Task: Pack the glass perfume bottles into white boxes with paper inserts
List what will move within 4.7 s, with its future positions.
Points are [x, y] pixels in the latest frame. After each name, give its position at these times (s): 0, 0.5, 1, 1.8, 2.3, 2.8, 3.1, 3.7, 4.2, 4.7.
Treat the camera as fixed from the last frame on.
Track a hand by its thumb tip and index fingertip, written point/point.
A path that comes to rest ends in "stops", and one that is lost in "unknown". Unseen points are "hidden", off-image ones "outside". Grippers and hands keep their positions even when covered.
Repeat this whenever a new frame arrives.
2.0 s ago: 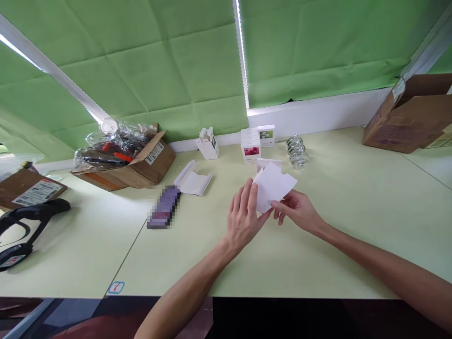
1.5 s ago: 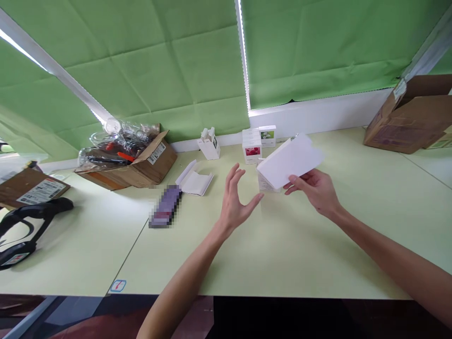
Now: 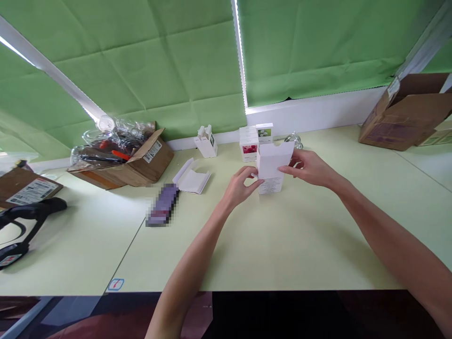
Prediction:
white folded paper insert: [274, 159] [273, 161] [270, 170] [270, 174] [270, 174] hidden hidden hidden hidden hidden
white perfume box with green picture: [270, 185] [271, 185] [271, 182] [271, 181] [270, 181] [258, 170] stops
glass perfume bottle: [296, 156] [296, 156] [296, 156] [296, 156] [296, 156] [296, 156] [297, 156] [297, 156] [299, 158] [274, 187]
left hand: [264, 181]/[260, 175] [264, 182]/[257, 163] [262, 181]/[262, 168] [264, 182]/[261, 172] [263, 181]/[262, 178] [250, 174]/[241, 156] [251, 173]/[238, 154] [273, 199]/[274, 195] [272, 195]/[273, 188] [274, 194]/[271, 186]
right hand: [278, 168]/[275, 160] [279, 164]/[273, 151] [281, 169]/[278, 173] [282, 174]/[279, 178] [279, 178]/[275, 180] [311, 151]/[306, 152] [303, 157]/[301, 148] [298, 158]/[299, 152] [300, 159]/[303, 154] [281, 191]/[279, 184]

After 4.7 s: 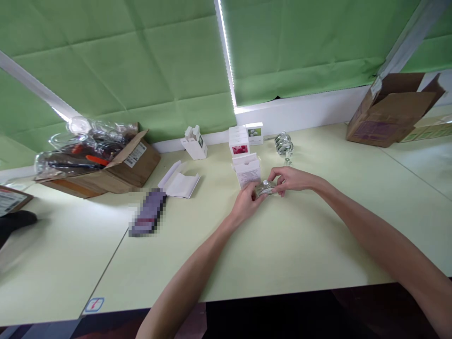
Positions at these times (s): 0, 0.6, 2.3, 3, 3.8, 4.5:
small clear bottle cap: [287, 161] [289, 161] [266, 182] stops
right hand: [272, 191]/[270, 185] [292, 166]/[286, 162] [268, 181]/[269, 187] [268, 180]/[275, 191] stops

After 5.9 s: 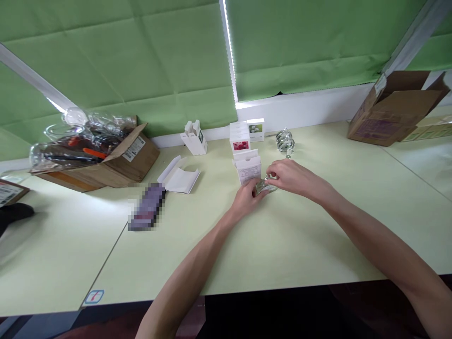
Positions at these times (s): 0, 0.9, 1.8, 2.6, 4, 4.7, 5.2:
white perfume box with green picture: [248, 168] [248, 168] [248, 168] [248, 168] [268, 182] stops
glass perfume bottle: [265, 186] [266, 185] [264, 186] [270, 185] [270, 173] [268, 174] [265, 177]
left hand: [267, 192]/[263, 185] [267, 191]/[263, 183] [268, 191]/[264, 186] [245, 170]/[232, 157] [266, 185]/[262, 172] stops
right hand: [267, 180]/[273, 183] [285, 161]/[281, 160] [266, 179]/[270, 186] [271, 189]/[281, 187] [274, 178]/[273, 180] [269, 175]/[273, 180] [268, 174]/[272, 186]

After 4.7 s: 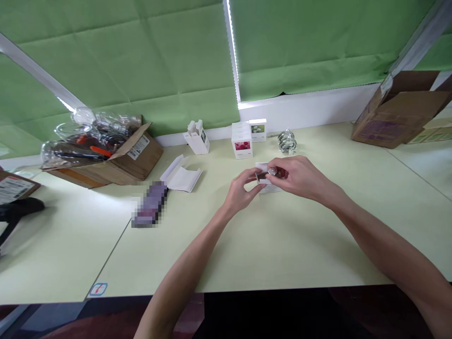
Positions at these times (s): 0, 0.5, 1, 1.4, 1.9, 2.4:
right hand: [270, 176]/[273, 180] [269, 175]/[273, 187] [279, 176]/[282, 185] [285, 182]/[282, 187] [283, 169]/[279, 172] [278, 167]/[268, 164]

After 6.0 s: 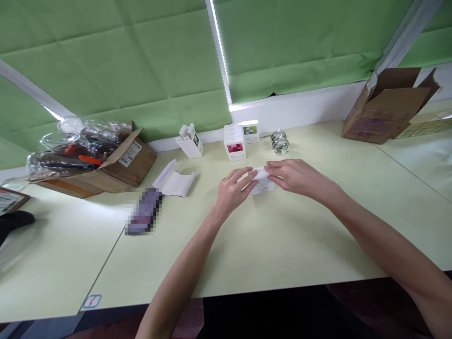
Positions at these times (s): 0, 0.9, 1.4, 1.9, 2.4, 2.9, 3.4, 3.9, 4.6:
white perfume box with green picture: [262, 182] [259, 183] [261, 178] [263, 183] [260, 157] [253, 138] [252, 136] stops
left hand: [256, 180]/[258, 174] [255, 181]/[260, 178] [256, 184]/[253, 176] [261, 191]/[255, 174] [242, 179]/[243, 178] [242, 180]/[244, 180] [242, 180]/[245, 180] [243, 180]/[246, 180] [209, 153]/[206, 146]

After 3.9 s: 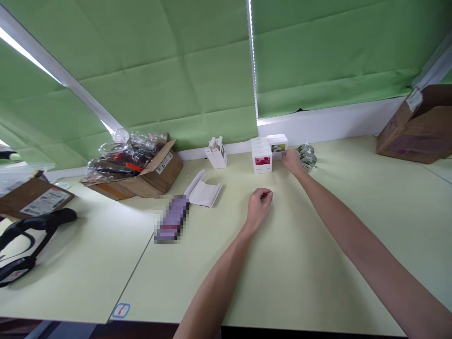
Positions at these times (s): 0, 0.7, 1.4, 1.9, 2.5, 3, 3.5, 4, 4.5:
white perfume box with green picture: [218, 156] [218, 156] [237, 168] [273, 186] [273, 179] stops
white folded paper insert: [204, 191] [204, 191] [204, 191] [204, 191] [204, 191] [208, 190] [205, 176] [256, 200] [265, 197]
left hand: [270, 194]/[273, 194] [237, 164]/[234, 157] [246, 168]/[239, 162] [296, 203]/[288, 183] [263, 187]/[258, 176] [204, 184]/[205, 189] [190, 176]/[193, 171] [247, 197]/[253, 184] [262, 195]/[245, 177]
right hand: [283, 154]/[283, 156] [276, 198]/[276, 203] [274, 198]/[271, 194] [278, 204]/[271, 195] [277, 194]/[278, 184] [276, 195]/[283, 176] [287, 195]/[289, 186] [267, 206]/[259, 202] [272, 200]/[263, 194]

